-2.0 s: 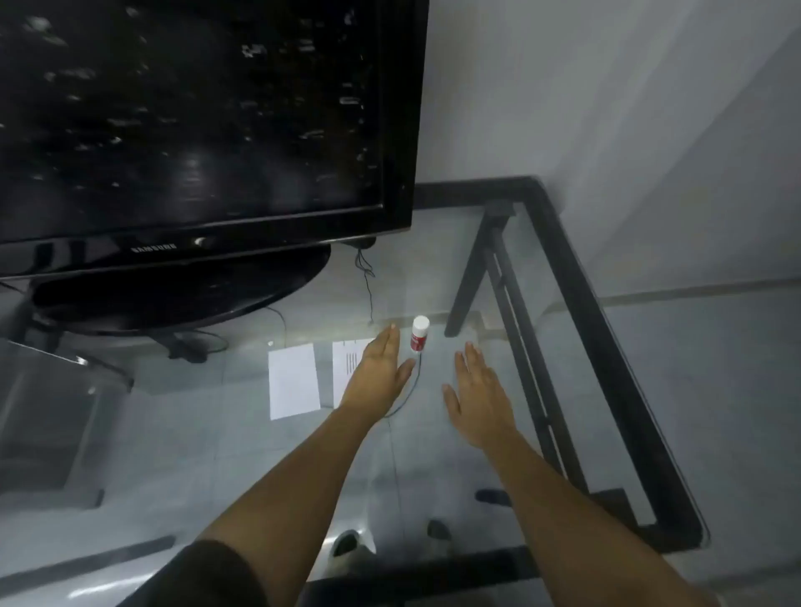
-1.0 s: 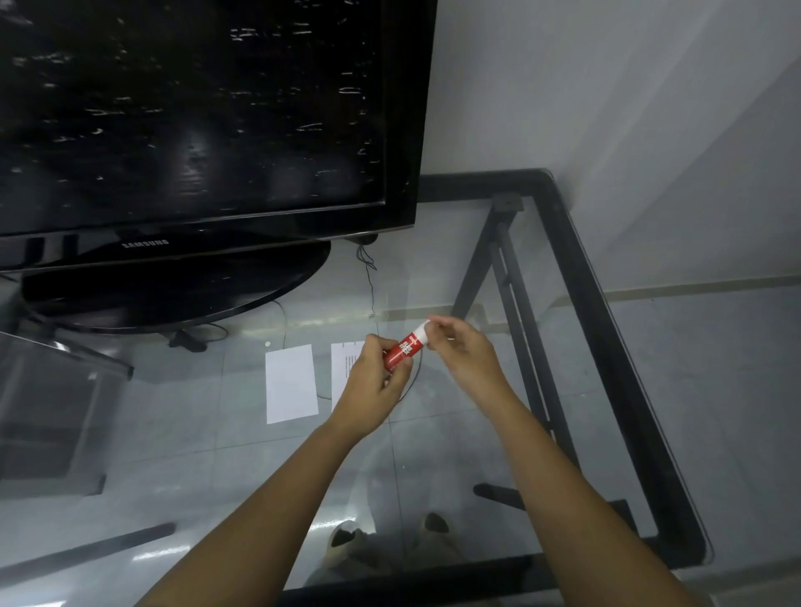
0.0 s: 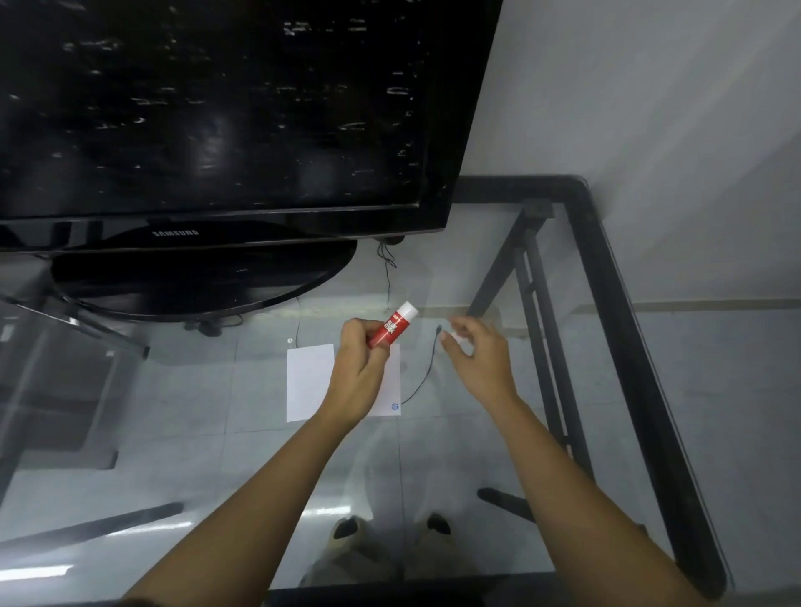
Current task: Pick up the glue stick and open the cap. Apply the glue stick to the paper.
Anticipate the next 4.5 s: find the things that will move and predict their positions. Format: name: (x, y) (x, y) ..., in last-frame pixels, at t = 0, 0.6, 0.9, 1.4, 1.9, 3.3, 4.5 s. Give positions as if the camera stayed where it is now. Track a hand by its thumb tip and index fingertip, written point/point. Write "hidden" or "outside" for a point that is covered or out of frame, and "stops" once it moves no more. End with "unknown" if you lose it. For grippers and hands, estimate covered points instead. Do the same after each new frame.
red glue stick: (392, 328) (399, 319) (401, 324) (396, 328) (396, 331) (345, 325) (340, 399)
left hand: (382, 340)/(383, 327) (348, 313)/(379, 328) (377, 342)/(379, 343) (370, 345)/(371, 341) (366, 353)/(365, 344) (321, 361)/(324, 340) (325, 386)/(332, 398)
right hand: (440, 333)/(450, 316) (407, 302)/(395, 310) (411, 304)/(399, 313) (409, 314)/(397, 326) (409, 317)/(399, 325) (392, 348)/(419, 316) (415, 442)/(419, 402)

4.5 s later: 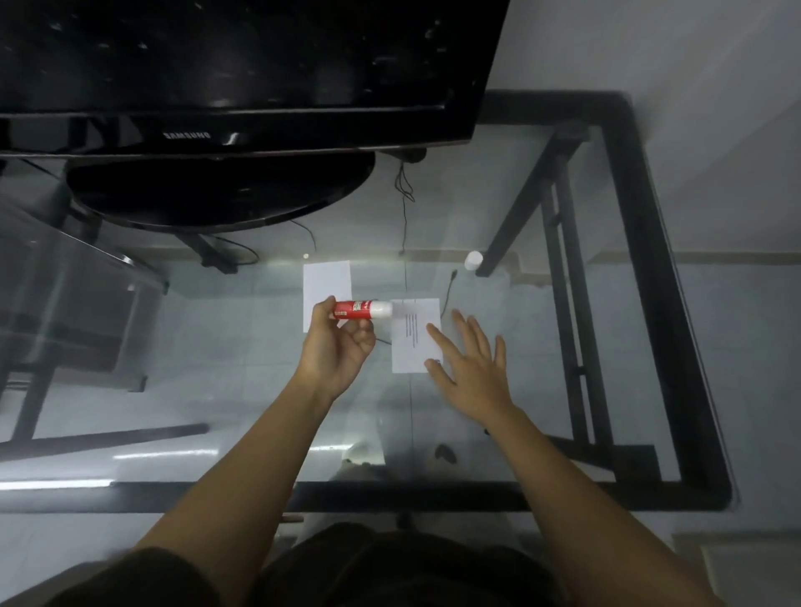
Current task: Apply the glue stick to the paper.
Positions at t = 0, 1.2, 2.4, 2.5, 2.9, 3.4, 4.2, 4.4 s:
red glue stick: (357, 309) (398, 330) (410, 329) (411, 330) (416, 315) (416, 291) (434, 326) (427, 279)
left hand: (342, 295)/(349, 307) (406, 351)/(401, 339) (417, 348)/(410, 336) (417, 350)/(409, 338) (427, 335)/(418, 324) (428, 318)/(420, 308) (439, 340)/(440, 330) (438, 297)/(434, 289)
right hand: (430, 358)/(435, 321) (420, 363)/(437, 318) (421, 361)/(444, 314) (421, 361)/(444, 314) (425, 362)/(465, 312) stops

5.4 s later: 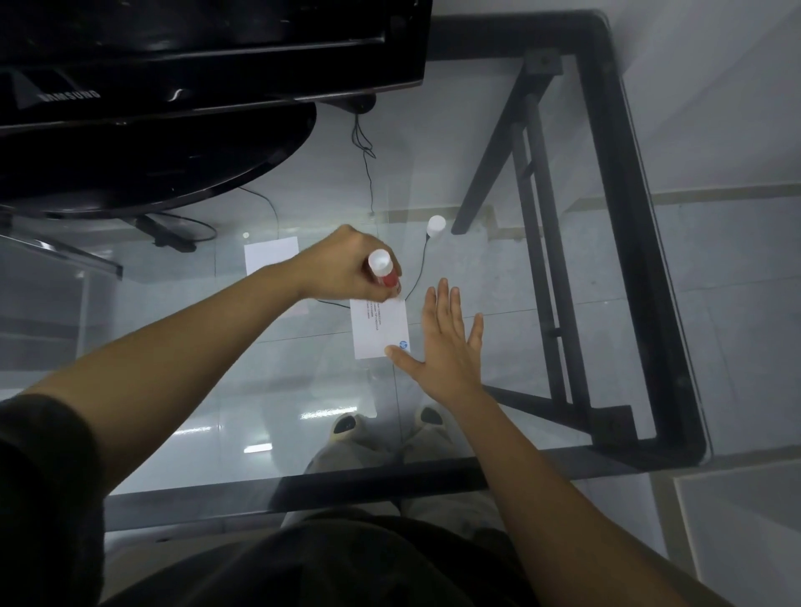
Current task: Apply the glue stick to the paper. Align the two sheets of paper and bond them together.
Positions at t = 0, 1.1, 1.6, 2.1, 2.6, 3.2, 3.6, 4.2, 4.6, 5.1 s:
red glue stick: (384, 270) (354, 307) (320, 277) (395, 200) (405, 209) stops
white paper with printed text: (379, 319) (379, 319) (379, 319) (379, 319) (379, 319) (364, 328) (364, 325) (359, 323) (383, 309) (418, 307)
blank white paper: (269, 257) (269, 257) (269, 257) (269, 257) (269, 257) (269, 257) (269, 257) (269, 257) (278, 288) (341, 313)
left hand: (392, 300)/(395, 285) (358, 328)/(360, 317) (316, 277)/(311, 274) (400, 223)/(395, 196) (372, 237)/(369, 204) (371, 309)/(363, 288) (372, 301)/(345, 259) (328, 292)/(316, 258) (291, 307)/(280, 279) (355, 303)/(345, 273)
right hand: (385, 344)/(428, 284) (386, 344)/(429, 283) (386, 345)/(408, 290) (386, 343)/(409, 289) (385, 343)/(407, 289) (385, 343)/(407, 289) (385, 341)/(412, 290) (397, 332)/(404, 313) (424, 314)/(427, 300) (441, 309)/(448, 291)

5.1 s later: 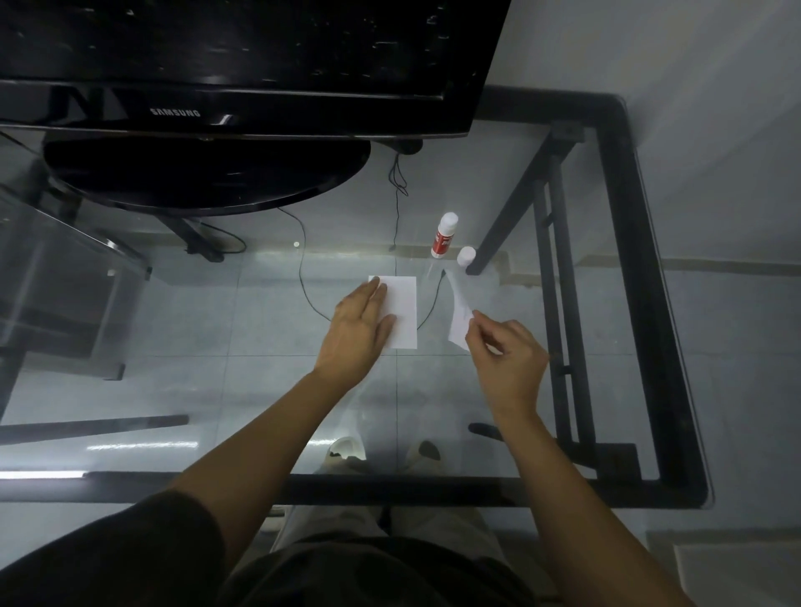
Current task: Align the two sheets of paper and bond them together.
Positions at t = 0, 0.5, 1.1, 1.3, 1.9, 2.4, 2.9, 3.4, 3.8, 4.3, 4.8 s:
white paper with printed text: (461, 314) (429, 304) (394, 329) (394, 317) stops
blank white paper: (394, 312) (380, 301) (380, 301) hidden hidden hidden hidden hidden hidden hidden hidden
left hand: (391, 314)/(383, 287) (400, 297)/(397, 313) (374, 298)/(374, 307) (368, 293)/(370, 291) (369, 289)/(363, 283) (371, 291)/(354, 280) (373, 288)/(347, 277) (367, 304)/(381, 272) (350, 382)/(377, 345) (380, 323)/(373, 285) (376, 324)/(372, 285)
right hand: (471, 326)/(478, 312) (412, 341)/(423, 324) (419, 304)/(421, 303) (416, 292)/(421, 292) (414, 287)/(418, 291) (413, 285)/(420, 288) (404, 322)/(406, 282) (405, 326)/(406, 282) (405, 327)/(406, 281) (406, 327)/(411, 278) (414, 362)/(409, 319)

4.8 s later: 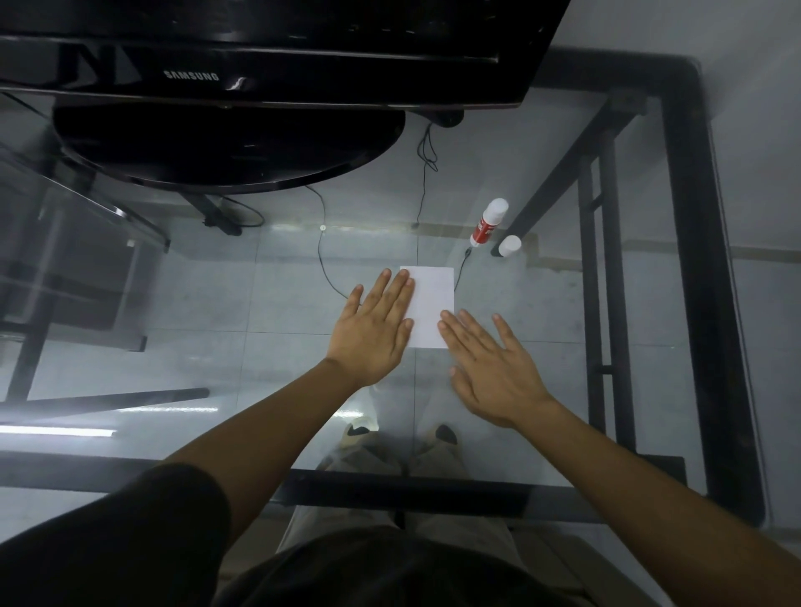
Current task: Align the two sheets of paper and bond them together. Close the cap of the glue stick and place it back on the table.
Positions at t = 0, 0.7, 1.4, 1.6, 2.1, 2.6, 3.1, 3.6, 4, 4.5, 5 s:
red glue stick: (487, 225) (487, 225) (487, 225) (487, 225) (487, 225) (487, 225) (487, 225) (487, 225) (487, 225) (491, 222) (488, 150)
left hand: (407, 318)/(403, 275) (410, 318)/(405, 276) (411, 320)/(407, 277) (410, 319)/(406, 277) (410, 320)/(406, 278) (409, 335)/(419, 293) (411, 341)/(433, 306) (414, 315)/(411, 271) (418, 305)/(406, 260) (493, 233)/(481, 211) (459, 158)/(451, 172)
right hand: (449, 362)/(445, 315) (448, 327)/(445, 282) (448, 313)/(439, 271) (446, 326)/(442, 283) (456, 321)/(446, 279) (438, 338)/(449, 268) (438, 339)/(450, 268) (436, 338)/(450, 269) (448, 323)/(471, 269) (488, 319)/(517, 283) (524, 210)/(507, 210)

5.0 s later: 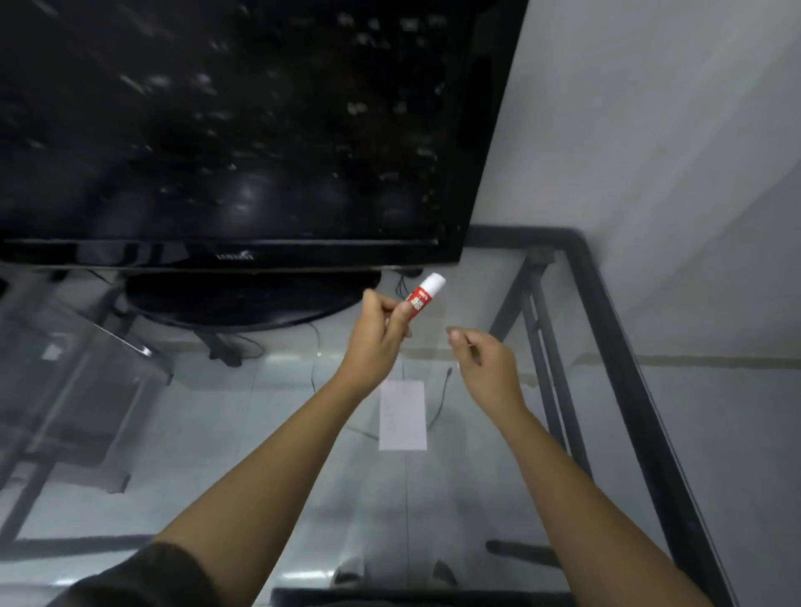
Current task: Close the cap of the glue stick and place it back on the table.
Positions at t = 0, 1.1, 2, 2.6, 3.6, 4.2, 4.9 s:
red glue stick: (421, 298) (417, 250) (403, 249) (405, 247) (393, 276) (382, 267) (414, 282)
white glue stick cap: (464, 358) (464, 358) (464, 358) (464, 358) (464, 358) (449, 295) (449, 265)
left hand: (405, 302)/(400, 311) (395, 265)/(397, 269) (374, 250)/(393, 306) (388, 261)/(392, 274) (385, 305)/(371, 293) (374, 295)/(361, 284) (398, 310)/(389, 281)
right hand: (454, 332)/(446, 332) (439, 232)/(416, 241) (426, 228)/(407, 238) (431, 229)/(409, 236) (454, 311)/(461, 303) (444, 299)/(450, 291) (443, 272)/(448, 254)

